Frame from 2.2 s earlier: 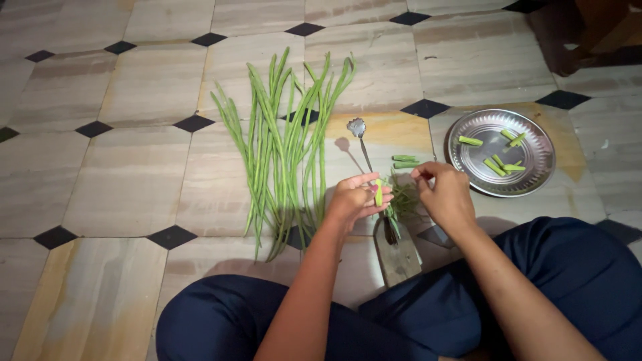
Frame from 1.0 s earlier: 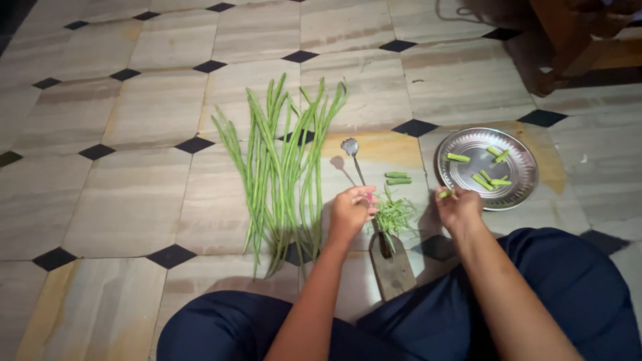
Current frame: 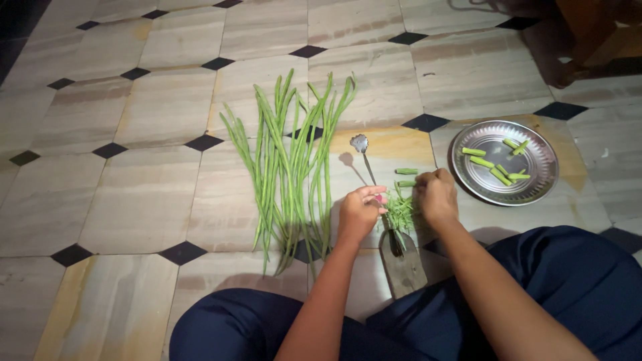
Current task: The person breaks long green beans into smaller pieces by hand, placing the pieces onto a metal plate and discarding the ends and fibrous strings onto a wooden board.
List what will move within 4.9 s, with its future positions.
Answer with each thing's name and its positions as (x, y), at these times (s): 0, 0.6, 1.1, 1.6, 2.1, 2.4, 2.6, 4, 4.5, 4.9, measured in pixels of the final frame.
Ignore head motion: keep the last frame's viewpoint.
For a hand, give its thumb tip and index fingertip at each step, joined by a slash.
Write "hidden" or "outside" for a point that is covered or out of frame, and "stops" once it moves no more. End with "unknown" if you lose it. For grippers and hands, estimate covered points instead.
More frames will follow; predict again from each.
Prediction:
short green bean piece: (407, 183) (423, 185) (397, 202) (398, 209) (396, 212) (398, 212) (398, 209) (367, 187) (371, 189) (389, 202)
left hand: (374, 201)/(384, 188) (397, 197)/(405, 186) (396, 199)/(399, 189) (397, 198)/(399, 192) (396, 200)/(399, 196) (397, 200)/(401, 196) (396, 197)/(401, 193) (360, 181)/(365, 175) (366, 182)/(374, 176) (385, 192)/(394, 190)
right hand: (420, 190)/(419, 181) (432, 188)/(427, 168) (408, 197)/(411, 187) (409, 196)/(411, 187) (407, 201)/(403, 189) (407, 201)/(404, 190) (407, 200)/(408, 191) (394, 210)/(389, 200) (415, 200)/(411, 193) (403, 195)/(404, 186)

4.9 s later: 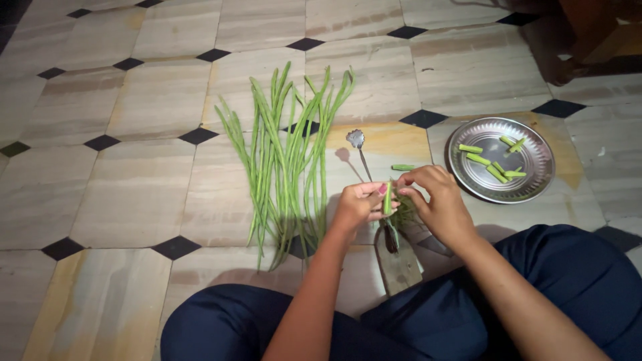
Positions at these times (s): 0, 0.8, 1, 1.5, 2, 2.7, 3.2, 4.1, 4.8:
short green bean piece: (387, 199) (391, 208) (391, 207) (373, 190) (366, 182) (380, 189) (383, 190) (380, 188) (384, 196)
left hand: (384, 189)/(392, 186) (391, 197)/(397, 200) (392, 195)/(397, 198) (367, 179)/(373, 176) (358, 173)/(365, 168) (376, 182)/(375, 179) (380, 181)/(379, 179) (379, 178)/(377, 175) (383, 185)/(386, 181)
right hand: (402, 191)/(403, 182) (405, 197)/(398, 189) (405, 195)/(400, 188) (405, 213)/(394, 204) (406, 195)/(404, 191) (393, 205)/(394, 199) (391, 207)/(395, 200) (391, 205)/(393, 199) (390, 211)/(394, 203)

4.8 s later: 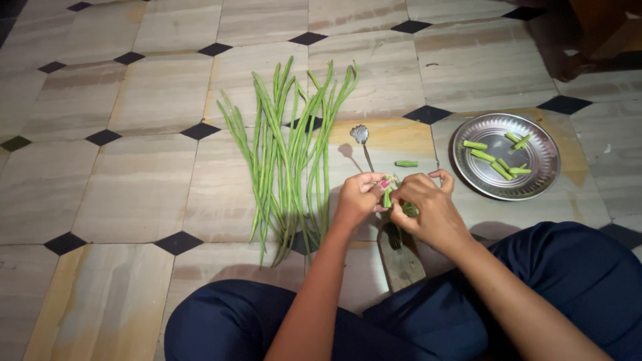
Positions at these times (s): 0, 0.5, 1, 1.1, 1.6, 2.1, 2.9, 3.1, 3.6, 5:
short green bean piece: (387, 194) (396, 199) (388, 195) (388, 196) (391, 198) (398, 190) (379, 173) (355, 166) (380, 183) (394, 199)
left hand: (385, 183)/(389, 179) (398, 188)/(407, 190) (387, 187)/(395, 183) (387, 187)/(394, 183) (390, 192)/(397, 182) (387, 190)/(400, 180) (374, 170)/(378, 158) (350, 163)/(352, 151) (378, 179)/(379, 170) (392, 195)/(397, 181)
right hand: (393, 209)/(397, 201) (425, 177)/(430, 176) (417, 188)/(418, 187) (413, 188)/(414, 184) (406, 191)/(404, 190) (411, 189)/(407, 188) (410, 189)/(405, 191) (416, 182)/(411, 185) (397, 197)/(400, 190) (402, 188)/(406, 180)

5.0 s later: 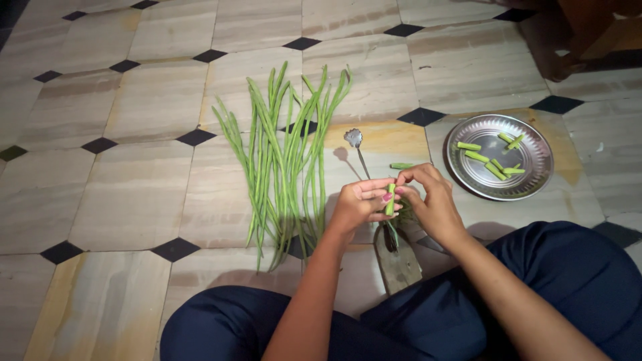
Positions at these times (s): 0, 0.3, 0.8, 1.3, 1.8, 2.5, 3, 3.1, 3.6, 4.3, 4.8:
short green bean piece: (390, 200) (390, 199) (356, 177) (387, 192) (390, 197) (390, 203) (393, 201) (393, 200) (357, 180) (373, 182) (379, 187)
left hand: (388, 196)/(394, 182) (388, 195)/(392, 182) (352, 176)/(350, 160) (386, 189)/(391, 174) (387, 195)/(393, 180) (388, 199)/(395, 187) (392, 197)/(395, 185) (391, 196)/(394, 185) (353, 178)/(349, 165) (373, 178)/(367, 165) (378, 184)/(371, 172)
right hand: (398, 188)/(402, 181) (400, 191)/(401, 185) (394, 200)/(394, 194) (404, 184)/(406, 179) (399, 187)/(401, 181) (399, 193)/(401, 187) (400, 190)/(403, 189) (400, 191)/(401, 189) (395, 201)/(395, 199) stops

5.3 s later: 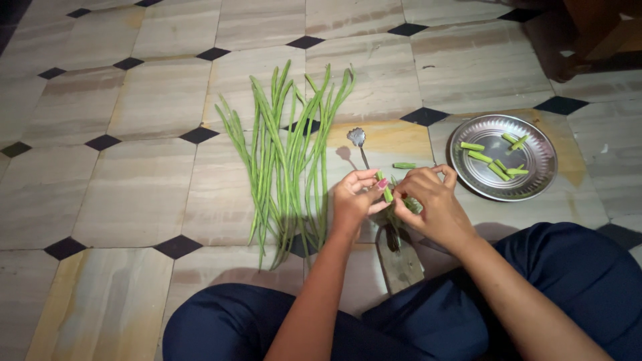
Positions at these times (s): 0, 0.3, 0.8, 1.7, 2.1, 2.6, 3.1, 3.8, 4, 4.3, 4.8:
short green bean piece: (384, 188) (389, 195) (385, 191) (382, 188) (381, 188) (378, 184) (385, 187) (393, 197) stops
left hand: (382, 185)/(378, 173) (387, 191)/(390, 177) (382, 187)/(385, 173) (379, 185)/(376, 174) (379, 185)/(376, 175) (374, 182)/(372, 172) (382, 184)/(380, 173) (391, 194)/(397, 183) (388, 195)/(395, 181) (386, 192)/(393, 179) (390, 194)/(396, 183)
right hand: (396, 204)/(398, 196) (411, 186)/(414, 180) (421, 185)/(414, 179) (396, 206)/(393, 197) (393, 205)/(394, 197) (391, 202)/(391, 193) (394, 203)/(397, 197) (420, 174)/(425, 174) (430, 166)/(434, 165) (408, 186)/(409, 182) (401, 192)/(405, 186)

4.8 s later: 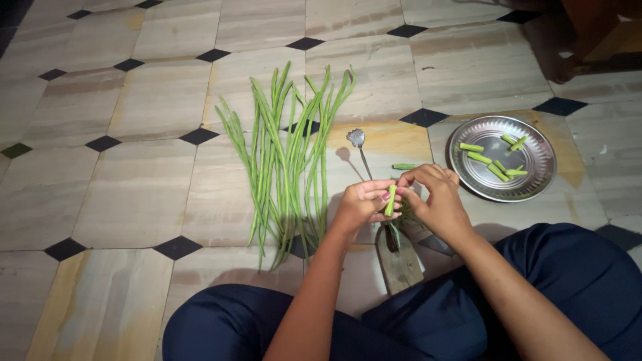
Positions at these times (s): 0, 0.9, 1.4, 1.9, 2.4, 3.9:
short green bean piece: (390, 201) (391, 202) (388, 196) (366, 180) (375, 184) (384, 187)
left hand: (389, 195)/(395, 184) (390, 196)/(396, 185) (386, 192)/(391, 180) (364, 177)/(364, 164) (375, 181)/(372, 166) (384, 185)/(380, 171)
right hand: (400, 193)/(404, 187) (402, 194)/(404, 189) (398, 197)/(400, 192) (404, 193)/(403, 186) (389, 203)/(388, 194) (393, 205)/(396, 197)

